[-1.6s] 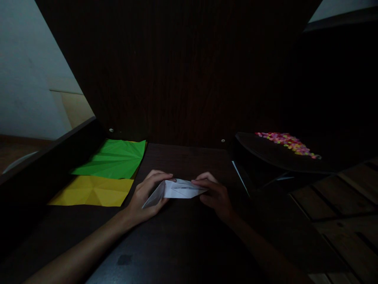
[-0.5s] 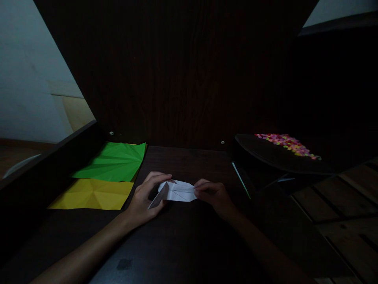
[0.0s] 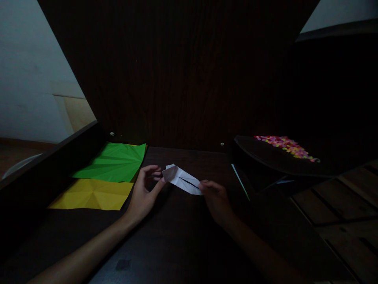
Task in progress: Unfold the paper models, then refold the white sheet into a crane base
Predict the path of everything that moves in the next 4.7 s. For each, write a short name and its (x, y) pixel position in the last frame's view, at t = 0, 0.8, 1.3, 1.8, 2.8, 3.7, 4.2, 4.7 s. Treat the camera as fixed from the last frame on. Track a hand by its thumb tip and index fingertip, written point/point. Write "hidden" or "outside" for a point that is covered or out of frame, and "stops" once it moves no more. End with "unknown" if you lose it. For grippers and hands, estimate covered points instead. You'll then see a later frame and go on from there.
white origami paper: (181, 180) (168, 183) (178, 195) (182, 197) (178, 196) (184, 199) (182, 193) (181, 201)
left hand: (165, 180)/(158, 168) (168, 190)/(163, 175) (175, 200)/(177, 188) (174, 202)/(184, 191) (173, 199)/(175, 186) (180, 194)/(180, 189) (179, 197)/(178, 192) (176, 204)/(172, 186)
right hand: (199, 186)/(200, 188) (189, 201)/(188, 194) (188, 208)/(189, 188) (188, 204)/(185, 196) (192, 202)/(189, 188) (187, 206)/(189, 194) (187, 204)/(188, 198) (192, 205)/(188, 204)

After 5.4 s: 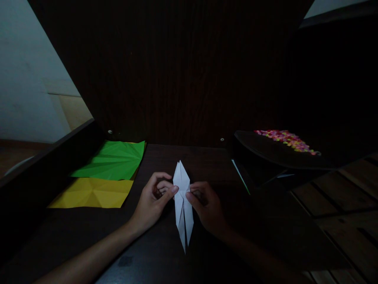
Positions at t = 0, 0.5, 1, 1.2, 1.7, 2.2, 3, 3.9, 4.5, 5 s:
white origami paper: (182, 203) (182, 208) (179, 211) (179, 209) (185, 205) (186, 201) (187, 204) (187, 200) (187, 200) (189, 197)
left hand: (178, 188)/(174, 181) (185, 194)/(181, 198) (182, 197)/(173, 197) (178, 198)/(173, 195) (181, 196)/(176, 180) (183, 199)/(180, 183) (183, 207)/(183, 190) (181, 200)/(182, 193) (181, 201)/(184, 188) (183, 195)/(179, 193)
right hand: (188, 194)/(189, 190) (184, 198)/(183, 200) (186, 199)/(186, 201) (189, 201)/(183, 197) (188, 194)/(189, 190) (185, 203)/(190, 188) (186, 204)/(190, 188) (186, 203)/(188, 188) (188, 202)/(188, 188) (188, 198)/(192, 182)

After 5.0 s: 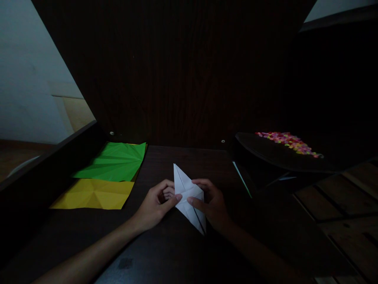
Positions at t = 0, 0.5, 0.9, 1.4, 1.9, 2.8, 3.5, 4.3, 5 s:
left hand: (183, 197)/(180, 195) (180, 195)/(179, 185) (179, 195)/(180, 189) (178, 193)/(182, 189) (181, 195)/(171, 191) (182, 197)/(182, 195) (178, 188)/(171, 186) (176, 190)/(177, 180) (180, 196)/(185, 187)
right hand: (189, 200)/(193, 184) (195, 192)/(192, 183) (194, 191)/(192, 189) (191, 191)/(196, 186) (190, 195)/(194, 184) (192, 192)/(191, 190) (192, 189)/(192, 181) (193, 188)/(192, 187) (189, 205)/(183, 193)

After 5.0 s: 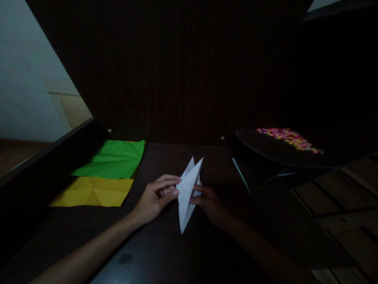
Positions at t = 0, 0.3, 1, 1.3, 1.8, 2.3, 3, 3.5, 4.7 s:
left hand: (180, 192)/(184, 183) (181, 193)/(186, 186) (186, 202)/(185, 185) (183, 198)/(184, 187) (181, 196)/(184, 186) (182, 198)/(185, 186) (186, 198)/(185, 185) (184, 195)/(184, 184) (178, 189)/(177, 183)
right hand: (189, 201)/(182, 190) (186, 197)/(183, 190) (189, 196)/(194, 190) (190, 192)/(198, 183) (195, 188)/(198, 176) (197, 187)/(197, 171) (198, 182)/(194, 183) (198, 182)/(194, 184) (200, 184)/(196, 186)

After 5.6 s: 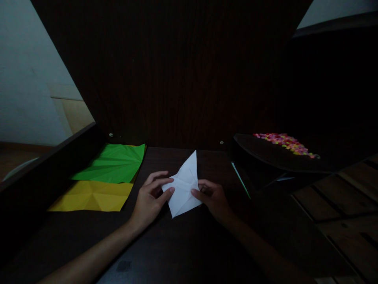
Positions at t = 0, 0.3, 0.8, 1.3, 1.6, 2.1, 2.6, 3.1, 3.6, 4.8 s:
white origami paper: (184, 188) (184, 192) (183, 194) (186, 199) (185, 199) (188, 204) (187, 201) (180, 206) (176, 211) (180, 202)
left hand: (175, 189)/(175, 182) (180, 193)/(187, 193) (183, 200)/(184, 190) (185, 204)/(185, 203) (184, 205)/(185, 204) (182, 204)/(184, 202) (177, 195)/(179, 187) (181, 197)/(176, 183) (174, 203)/(177, 182) (173, 190)/(171, 188)
right hand: (191, 191)/(191, 189) (192, 200)/(181, 188) (188, 200)/(183, 192) (194, 190)/(193, 189) (195, 191)/(193, 196) (194, 188)/(191, 179) (195, 188)/(194, 181) (193, 196)/(189, 191) (188, 203)/(185, 191) (193, 195)/(191, 189)

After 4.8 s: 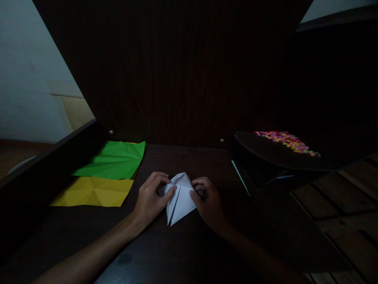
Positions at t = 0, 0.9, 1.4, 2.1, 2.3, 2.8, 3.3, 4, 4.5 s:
white origami paper: (180, 198) (185, 202) (187, 200) (182, 195) (187, 192) (187, 190) (186, 192) (186, 185) (184, 187)
left hand: (173, 186)/(171, 185) (176, 191)/(171, 197) (177, 190)/(171, 198) (174, 193)/(177, 193) (175, 192)/(173, 198) (169, 184)/(165, 188) (167, 184)/(173, 185) (173, 184)/(172, 177) (170, 180)/(170, 176)
right hand: (193, 192)/(191, 185) (198, 192)/(192, 187) (198, 192)/(192, 185) (197, 202)/(193, 192) (202, 197)/(199, 187) (202, 186)/(196, 182) (210, 187)/(197, 184) (199, 180)/(196, 172) (198, 181)/(194, 176)

